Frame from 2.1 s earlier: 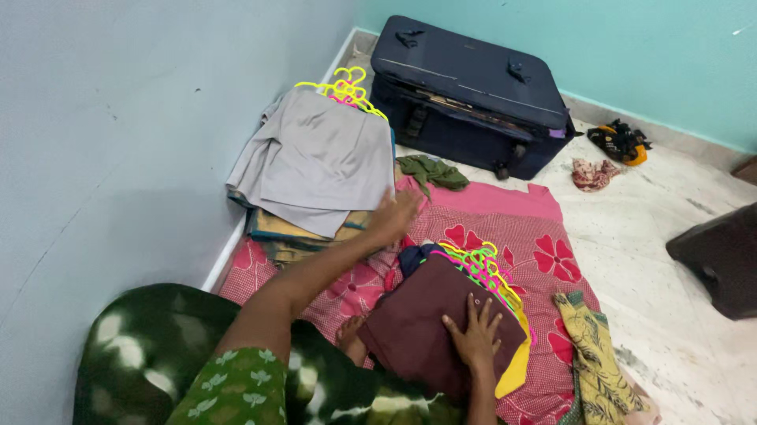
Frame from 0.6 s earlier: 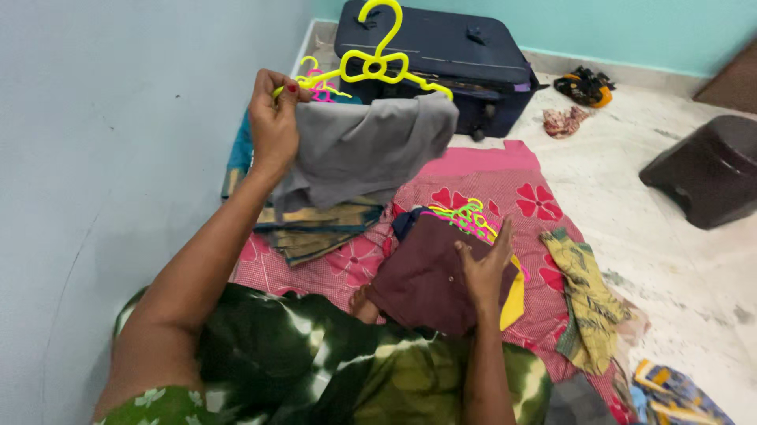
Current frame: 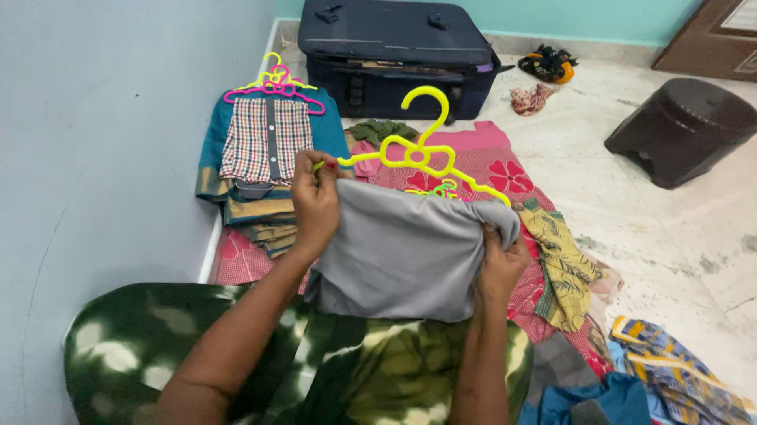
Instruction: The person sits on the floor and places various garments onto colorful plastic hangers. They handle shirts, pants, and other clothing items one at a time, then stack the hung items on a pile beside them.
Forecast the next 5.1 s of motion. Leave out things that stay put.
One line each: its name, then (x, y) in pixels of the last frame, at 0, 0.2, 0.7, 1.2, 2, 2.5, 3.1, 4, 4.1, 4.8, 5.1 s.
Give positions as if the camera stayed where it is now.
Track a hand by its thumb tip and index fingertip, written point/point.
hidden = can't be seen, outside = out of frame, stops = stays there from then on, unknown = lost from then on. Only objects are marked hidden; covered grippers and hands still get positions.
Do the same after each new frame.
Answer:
grey garment on yellow hanger: (405, 242) (406, 242) (443, 224) (426, 240) (481, 255) stops
plaid shirt on pink hanger: (269, 139) (269, 139) (269, 139) (269, 139) (269, 139) (268, 130) (273, 118) (434, 230) (426, 234) (386, 260) (412, 279)
left hand: (330, 160)/(331, 165) (328, 169)/(328, 172) (435, 150)/(425, 130) (436, 245)/(436, 214) (255, 105)/(254, 102) (236, 92)/(229, 100) (245, 71)/(235, 73) (401, 169)/(398, 158) (396, 170)/(397, 157) (364, 148)/(368, 173) (384, 194)/(382, 153)
right hand: (486, 225)/(491, 217) (452, 246)/(459, 231) (483, 223)/(526, 212) (419, 263)/(449, 222) (449, 233)/(464, 220) (451, 228)/(464, 223) (449, 226)/(462, 218) (487, 207)/(481, 204) (479, 218)/(483, 208) (459, 272)/(466, 256) (497, 261)/(489, 264)

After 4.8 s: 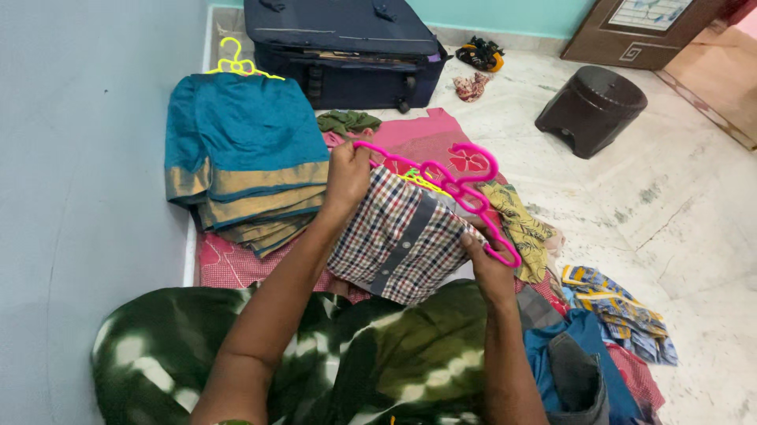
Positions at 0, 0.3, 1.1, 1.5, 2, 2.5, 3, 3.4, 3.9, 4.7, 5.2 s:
plaid shirt on pink hanger: (402, 234) (429, 245) (416, 238) (405, 237) (401, 231) (401, 231) (401, 231) (401, 231) (401, 231) (401, 231) hidden
teal gold-bordered garment on yellow hanger: (248, 148) (248, 148) (248, 148) (248, 148) (248, 148) (248, 148) (258, 108) (261, 121) (317, 81) (412, 165) (429, 211)
left hand: (371, 135)/(374, 159) (401, 172)/(393, 137) (401, 186)/(406, 167) (406, 218)/(409, 196) (365, 176)/(366, 160) (232, 72)/(215, 61) (218, 84)/(205, 71) (237, 69)/(218, 62) (270, 33)/(251, 28) (375, 92)/(348, 78) (457, 97)/(435, 83)
right hand: (467, 234)/(467, 223) (495, 221)/(487, 226) (470, 219)/(473, 217) (406, 228)/(424, 208) (397, 220)/(415, 200) (400, 220)/(419, 200) (403, 219)/(422, 198) (405, 218)/(424, 199) (405, 169)/(413, 162) (435, 205)/(490, 137) (483, 202)/(493, 195)

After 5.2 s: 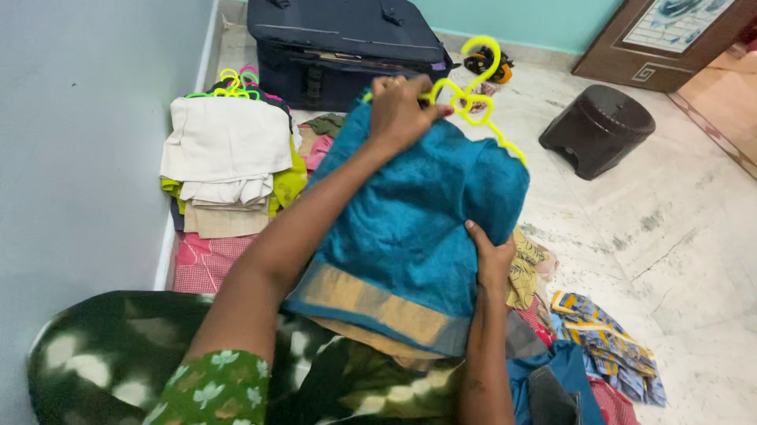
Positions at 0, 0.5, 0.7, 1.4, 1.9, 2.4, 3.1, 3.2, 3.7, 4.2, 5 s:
teal gold-bordered garment on yellow hanger: (408, 230) (390, 229) (386, 223) (344, 257) stops
white garment on yellow hanger: (227, 144) (227, 144) (227, 144) (227, 144) (227, 144) (236, 154) (235, 172) (233, 170) (275, 126) (339, 214) (411, 229)
left hand: (450, 112)/(429, 95) (403, 256)/(403, 225) (402, 253)/(400, 221) (290, 200)/(282, 202) (261, 116)/(245, 97) (257, 122)/(241, 114) (217, 126)/(200, 111) (213, 124)/(200, 113) (241, 62)/(231, 57) (338, 115)/(324, 107) (448, 125)/(441, 108)
right hand: (468, 225)/(481, 218) (387, 268)/(417, 234) (387, 266)/(417, 230) (402, 251)/(427, 224) (377, 259)/(397, 232) (382, 255)/(401, 227) (381, 259)/(400, 230) (379, 261)/(399, 232) (379, 265)/(400, 236) (437, 179)/(454, 136) (444, 231)/(476, 218)

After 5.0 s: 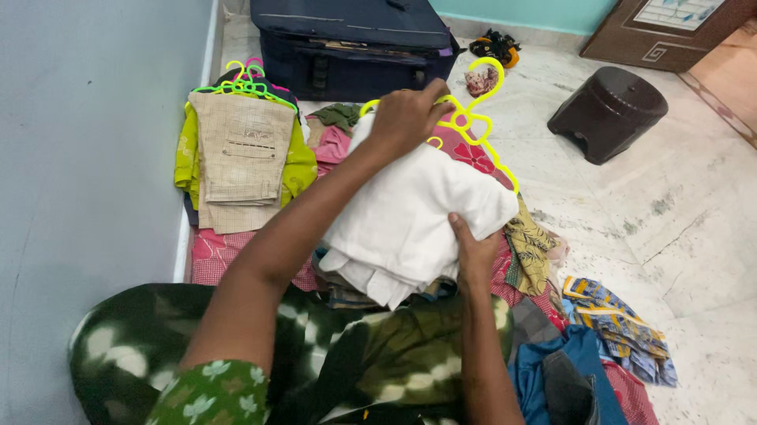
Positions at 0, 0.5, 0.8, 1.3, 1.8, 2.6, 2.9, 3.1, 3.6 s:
beige pants on green hanger: (242, 156) (242, 156) (242, 156) (242, 156) (250, 139) (246, 123) (275, 116) (292, 170) (310, 186)
left hand: (452, 111)/(444, 93) (411, 227)/(405, 194) (352, 191)/(347, 174) (239, 113)/(235, 100) (236, 94)/(228, 74) (239, 71)/(219, 60) (250, 69)/(221, 65) (247, 98)/(218, 93) (259, 105)/(216, 89)
right hand: (450, 218)/(482, 205) (404, 242)/(428, 215) (404, 236)/(430, 212) (407, 236)/(432, 213) (411, 237)/(437, 214) (405, 233)/(434, 210) (370, 180)/(416, 140) (323, 176)/(344, 140) (332, 255)/(336, 236)

